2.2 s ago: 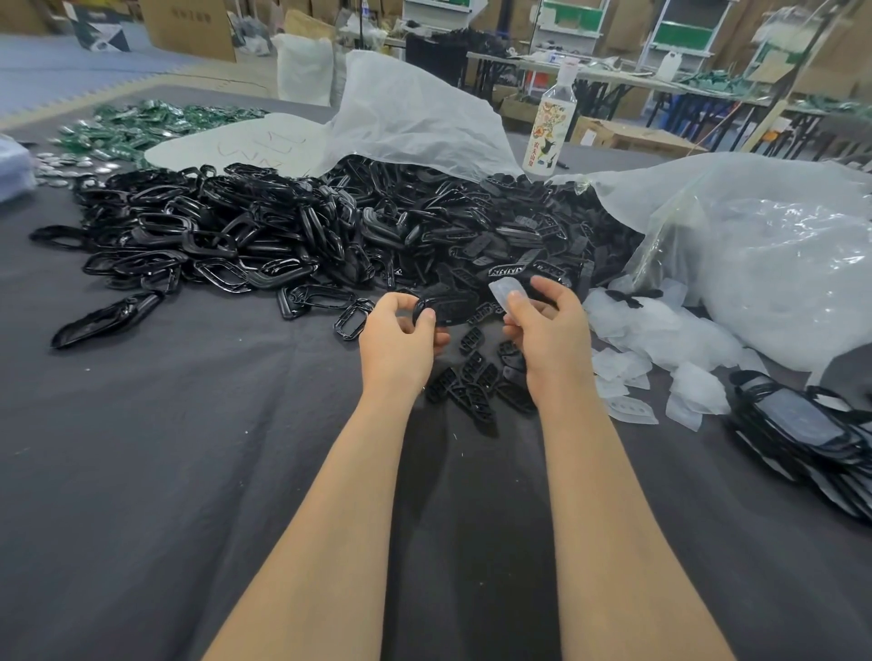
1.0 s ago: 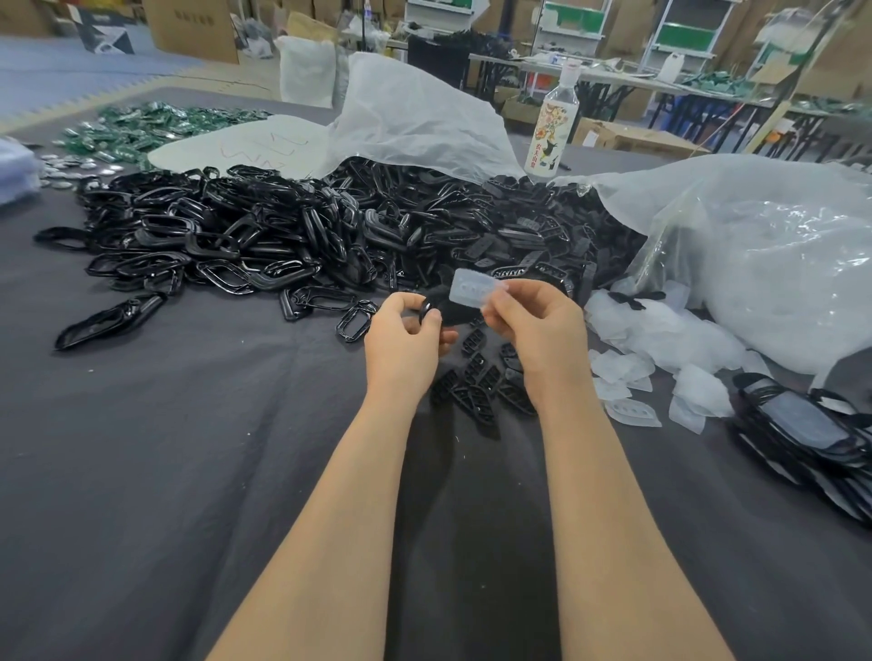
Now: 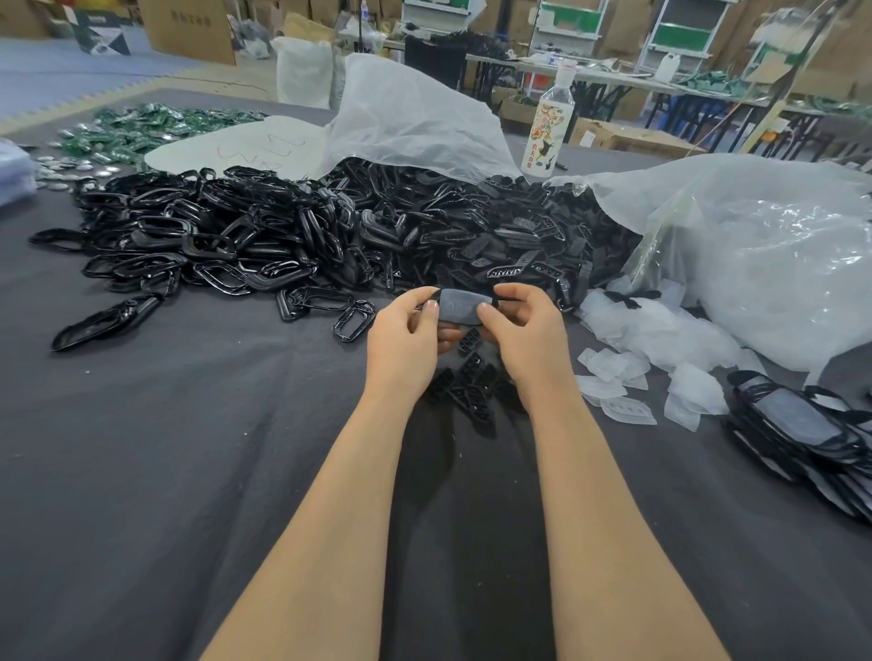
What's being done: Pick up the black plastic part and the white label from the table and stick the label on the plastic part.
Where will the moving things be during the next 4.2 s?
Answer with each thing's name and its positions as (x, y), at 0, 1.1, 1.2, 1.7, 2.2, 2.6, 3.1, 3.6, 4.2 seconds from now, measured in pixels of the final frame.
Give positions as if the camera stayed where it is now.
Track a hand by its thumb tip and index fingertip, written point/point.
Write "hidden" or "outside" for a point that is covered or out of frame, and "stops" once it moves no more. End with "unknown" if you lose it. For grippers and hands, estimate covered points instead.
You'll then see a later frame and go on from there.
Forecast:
black oval plastic part: (462, 307) (451, 310) (451, 310) (446, 312) (448, 304) (441, 301) (434, 306) (451, 306) (450, 312)
translucent white label: (463, 307) (455, 310) (455, 310) (449, 312) (449, 302) (440, 305) (434, 303) (454, 305) (452, 311)
left hand: (426, 303)/(437, 285) (440, 313)/(437, 292) (444, 310)/(438, 292) (434, 307)/(433, 297) (446, 310)/(439, 304) (439, 311)/(448, 291) (431, 308)/(436, 288) (448, 313)/(460, 296) (457, 311)/(463, 303)
right hand: (480, 304)/(491, 288) (469, 313)/(471, 303) (470, 313)/(475, 303) (485, 302)/(472, 289) (468, 301)/(470, 292) (459, 304)/(463, 298) (453, 301)/(449, 298) (477, 296)/(475, 301) (473, 305)/(475, 296)

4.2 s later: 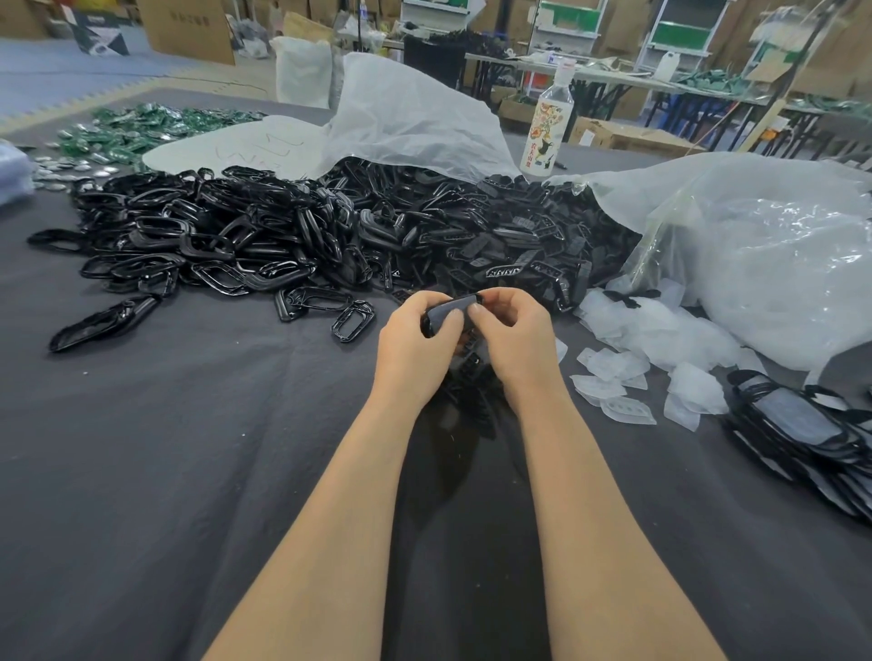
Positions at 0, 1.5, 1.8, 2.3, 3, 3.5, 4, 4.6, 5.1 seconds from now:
left hand: (456, 311)/(463, 303) (444, 313)/(451, 305) (437, 314)/(446, 298) (445, 313)/(445, 298) (435, 312)/(453, 298) (444, 319)/(450, 299) (443, 317)/(441, 303) (430, 315)/(442, 303) (444, 328)/(453, 310)
right hand: (472, 305)/(474, 296) (454, 308)/(455, 307) (464, 307)/(462, 306) (460, 309)/(455, 310) (467, 315)/(458, 311) (463, 317)/(457, 309) (467, 318)/(461, 311) (468, 317)/(462, 306) (471, 321)/(472, 309)

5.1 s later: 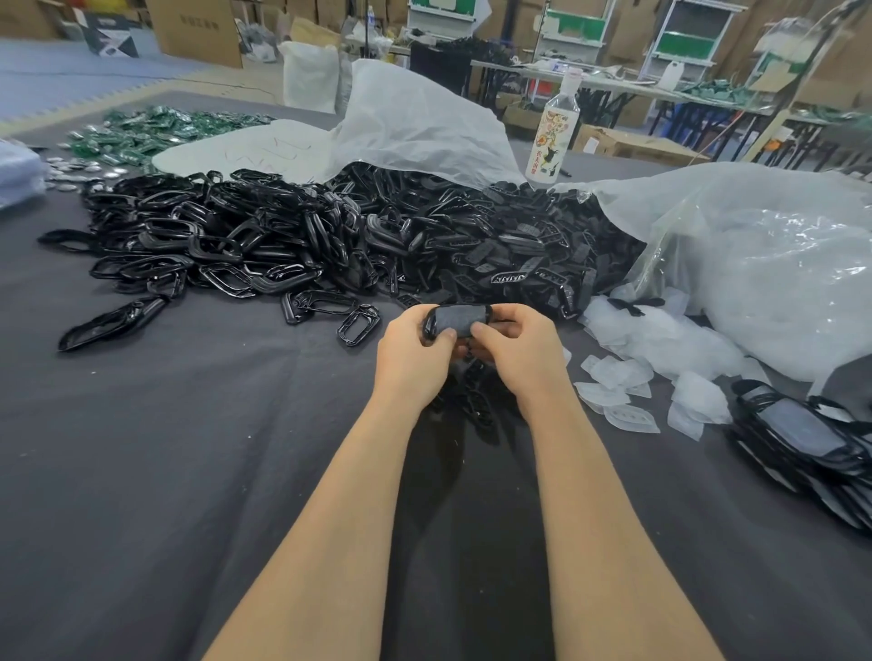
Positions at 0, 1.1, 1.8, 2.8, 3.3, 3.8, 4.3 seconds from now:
black oval plastic part: (458, 322) (463, 323) (455, 324) (457, 320) (465, 317) (495, 317) (813, 401)
translucent white label: (461, 320) (466, 323) (457, 327) (460, 320) (467, 317) (497, 317) (818, 404)
left hand: (449, 333)/(458, 316) (450, 322)/(448, 308) (449, 321)/(452, 313) (448, 313)/(448, 302) (437, 326)/(445, 317) (479, 305)/(473, 312) (794, 376)/(772, 370)
right hand: (476, 327)/(477, 314) (485, 319)/(475, 320) (465, 313)/(461, 319) (475, 325)/(471, 322) (468, 328)/(477, 316) (515, 316)/(525, 310) (863, 413)/(853, 417)

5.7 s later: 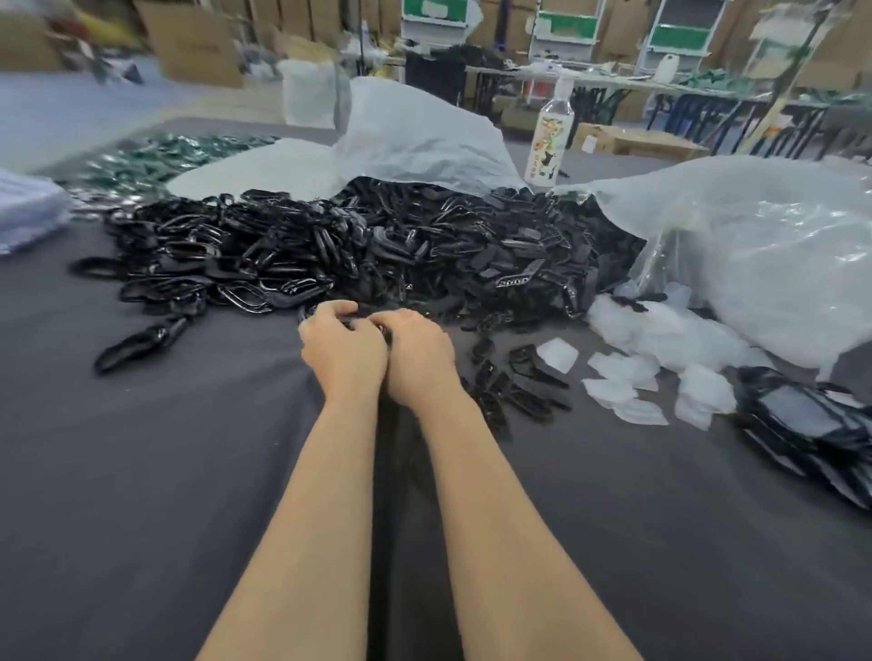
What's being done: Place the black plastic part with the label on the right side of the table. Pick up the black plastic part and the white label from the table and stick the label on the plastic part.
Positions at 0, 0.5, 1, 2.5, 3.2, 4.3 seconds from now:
black oval plastic part: (373, 327) (389, 343) (421, 321) (444, 310) (461, 312) (457, 314)
small black plastic insert: hidden hidden hidden (481, 318) (468, 311) (461, 313)
left hand: (350, 325)/(355, 305) (371, 320)/(360, 315) (407, 317)/(416, 325) (421, 319)/(421, 309) (435, 313)/(442, 302) (443, 314)/(442, 308)
right hand: (374, 343)/(368, 318) (421, 346)/(400, 339) (488, 314)/(482, 314) (491, 302)/(490, 296) (483, 300)/(487, 299) (478, 312)/(482, 307)

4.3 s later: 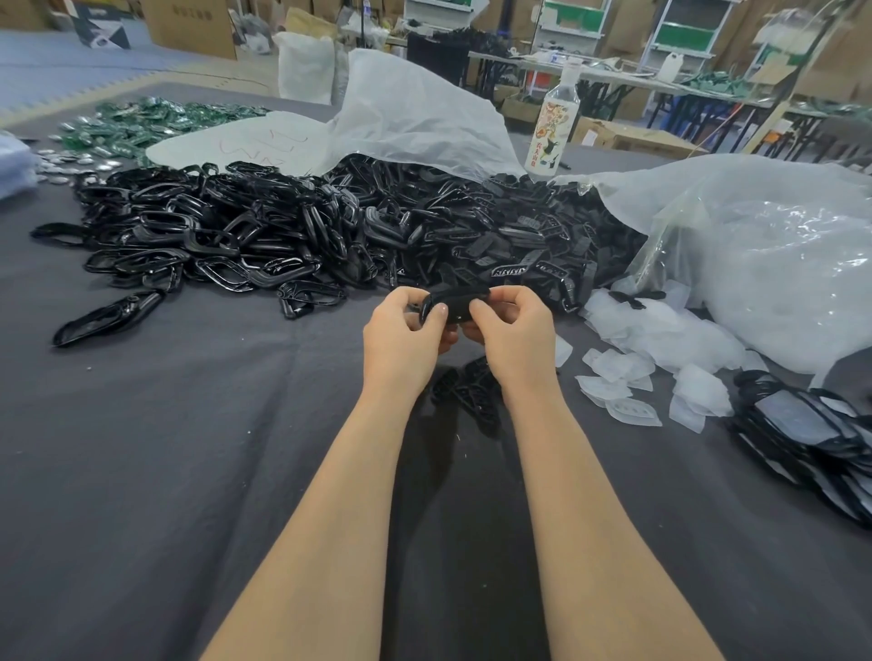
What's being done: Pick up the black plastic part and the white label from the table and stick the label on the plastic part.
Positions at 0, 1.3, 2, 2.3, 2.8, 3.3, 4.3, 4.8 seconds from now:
translucent white label: (561, 350) (528, 324) (531, 319) (539, 312) (497, 293) (525, 290) (496, 289) (457, 306)
right hand: (475, 302)/(480, 297) (554, 309)/(540, 307) (549, 323)/(545, 317) (558, 316)/(545, 319) (517, 297)/(509, 293) (517, 307)/(524, 278) (515, 283)/(514, 282) (481, 296)/(480, 300)

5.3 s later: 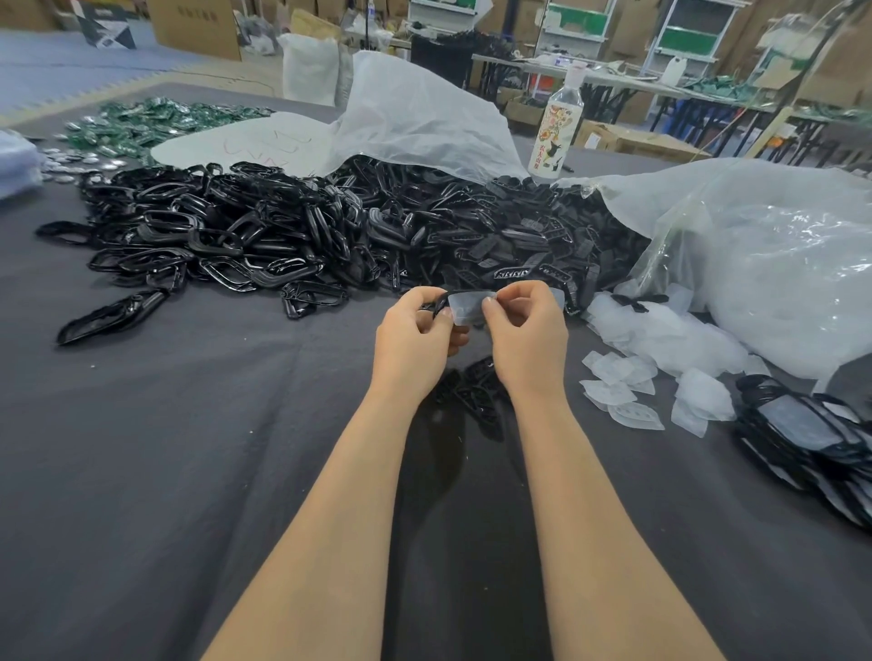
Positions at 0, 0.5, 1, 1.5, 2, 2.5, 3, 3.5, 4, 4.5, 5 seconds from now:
translucent white label: (469, 308) (474, 308) (467, 309) (457, 315) (455, 315) (453, 318) (453, 318) (461, 321) stops
left hand: (443, 307)/(449, 290) (448, 308)/(452, 290) (453, 311)/(450, 295) (451, 307)/(454, 299) (441, 306)/(455, 299) (453, 309)/(451, 300) (429, 311)/(458, 295) (439, 308)/(444, 310) (444, 315)/(446, 310) (450, 317)/(442, 308) (440, 320)/(442, 298)
right hand: (489, 296)/(497, 293) (488, 300)/(491, 292) (483, 300)/(488, 294) (469, 305)/(472, 299) (464, 305)/(464, 299) (464, 307)/(455, 299) (471, 305)/(463, 297) (476, 318)/(474, 304) (471, 319)/(474, 310) (467, 325)/(469, 303) (482, 324)/(468, 304)

